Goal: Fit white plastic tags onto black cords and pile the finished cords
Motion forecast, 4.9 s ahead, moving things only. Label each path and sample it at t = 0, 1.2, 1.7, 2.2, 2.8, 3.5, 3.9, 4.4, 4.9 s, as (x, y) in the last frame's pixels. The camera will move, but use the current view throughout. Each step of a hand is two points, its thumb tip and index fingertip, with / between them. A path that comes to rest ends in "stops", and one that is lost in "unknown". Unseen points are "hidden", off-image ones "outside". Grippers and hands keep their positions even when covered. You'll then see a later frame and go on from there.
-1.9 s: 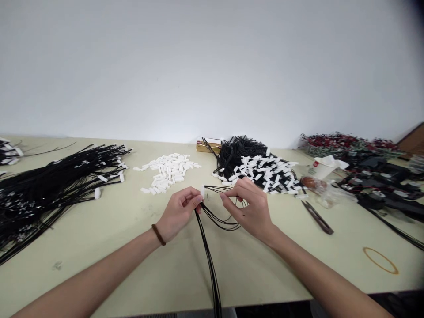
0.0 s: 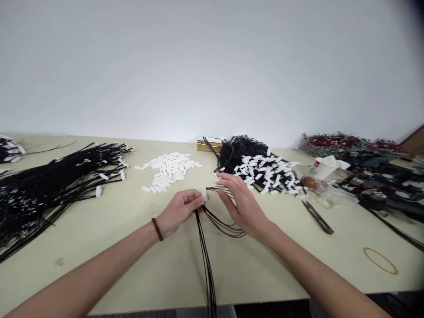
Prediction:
left hand: (208, 198)/(204, 206) (203, 193)/(200, 200) stops
right hand: (221, 194)/(216, 188) (204, 211)/(200, 215) (204, 211)/(200, 213) (204, 212)/(199, 212) (203, 210)/(202, 213) (208, 209)/(201, 210) stops

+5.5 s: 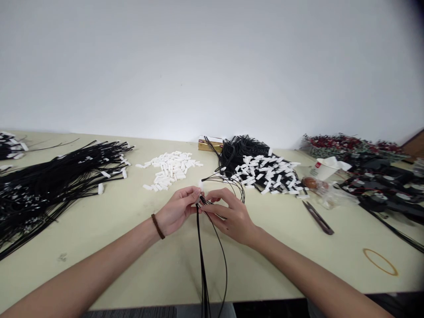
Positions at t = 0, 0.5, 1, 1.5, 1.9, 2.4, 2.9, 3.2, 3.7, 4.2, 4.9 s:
right hand: (209, 210)/(201, 211) (210, 211)/(201, 211) (210, 211)/(202, 212) (210, 211)/(201, 211) (213, 210)/(202, 208) (211, 211)/(201, 210) (211, 213)/(201, 210) (211, 213)/(201, 210) (212, 213)/(201, 211) (211, 212)/(201, 211) (213, 201)/(206, 202)

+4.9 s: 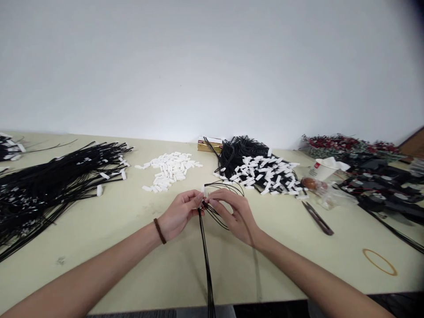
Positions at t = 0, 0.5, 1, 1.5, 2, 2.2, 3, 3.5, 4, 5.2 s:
black cord bundle with white plastic tags: (205, 206) (200, 197) (197, 195) (205, 205) (205, 204) (205, 204) (207, 211) (208, 211) (202, 204) (205, 205)
left hand: (207, 195)/(206, 202) (199, 188)/(198, 194) (198, 187)/(196, 191) (206, 194)/(205, 201) (206, 193)/(204, 201) (206, 194)/(205, 201) (211, 201)/(207, 208) (213, 199)/(207, 208) (206, 194)/(205, 201) (208, 194)/(205, 202)
right hand: (213, 203)/(206, 204) (256, 167)/(252, 174) (284, 161)/(279, 157) (225, 198)/(222, 200) (232, 197)/(228, 200) (231, 197)/(228, 201) (219, 202)/(215, 206) (219, 200)/(216, 203) (206, 216)/(202, 217) (223, 197)/(224, 205)

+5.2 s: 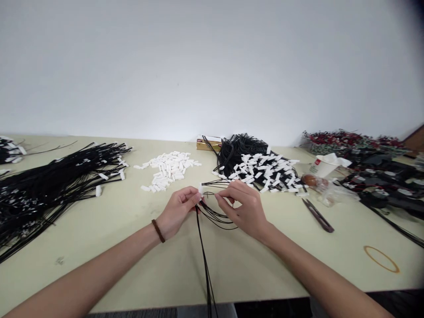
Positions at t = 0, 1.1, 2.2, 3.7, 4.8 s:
left hand: (205, 193)/(202, 201) (205, 193)/(201, 199) (209, 198)/(206, 205) (208, 198)/(204, 204) (210, 201)/(205, 206)
right hand: (220, 195)/(220, 203) (219, 199)/(223, 211) (215, 199)/(211, 204) (215, 201)/(216, 206) (215, 201)/(217, 210)

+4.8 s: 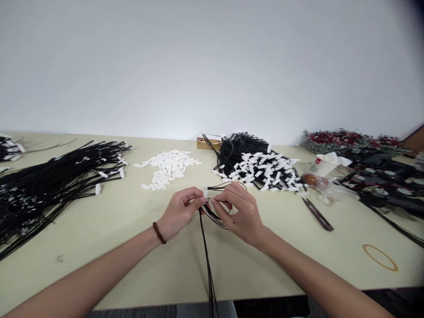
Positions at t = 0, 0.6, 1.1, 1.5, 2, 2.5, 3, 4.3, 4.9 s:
black cord bundle with white plastic tags: (205, 208) (205, 209) (203, 202) (199, 198) (199, 199) (196, 197) (201, 202) (204, 207) (203, 203)
left hand: (210, 199)/(205, 205) (211, 203)/(205, 207) (206, 192)/(206, 198) (199, 188)/(199, 195) (201, 190)/(200, 196) (196, 185)/(194, 189) (203, 192)/(201, 197) (208, 197)/(205, 204) (206, 193)/(207, 199)
right hand: (216, 199)/(217, 209) (216, 202)/(216, 212) (216, 198)/(209, 191) (203, 209)/(200, 210) (204, 208)/(199, 210) (261, 158)/(256, 162) (221, 195)/(218, 197) (218, 199)/(214, 203) (215, 200)/(209, 197)

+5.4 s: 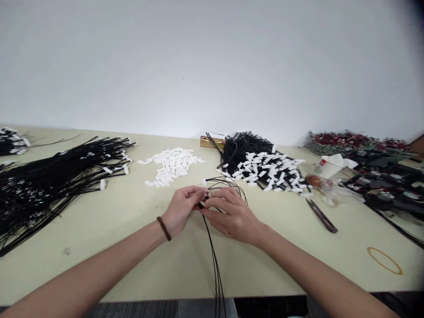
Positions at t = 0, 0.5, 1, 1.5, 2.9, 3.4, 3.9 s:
right hand: (209, 213)/(203, 214) (209, 214)/(203, 215) (209, 214)/(204, 215) (211, 210)/(203, 210) (229, 191)/(228, 198) (227, 190)/(229, 198) (221, 198)/(219, 206)

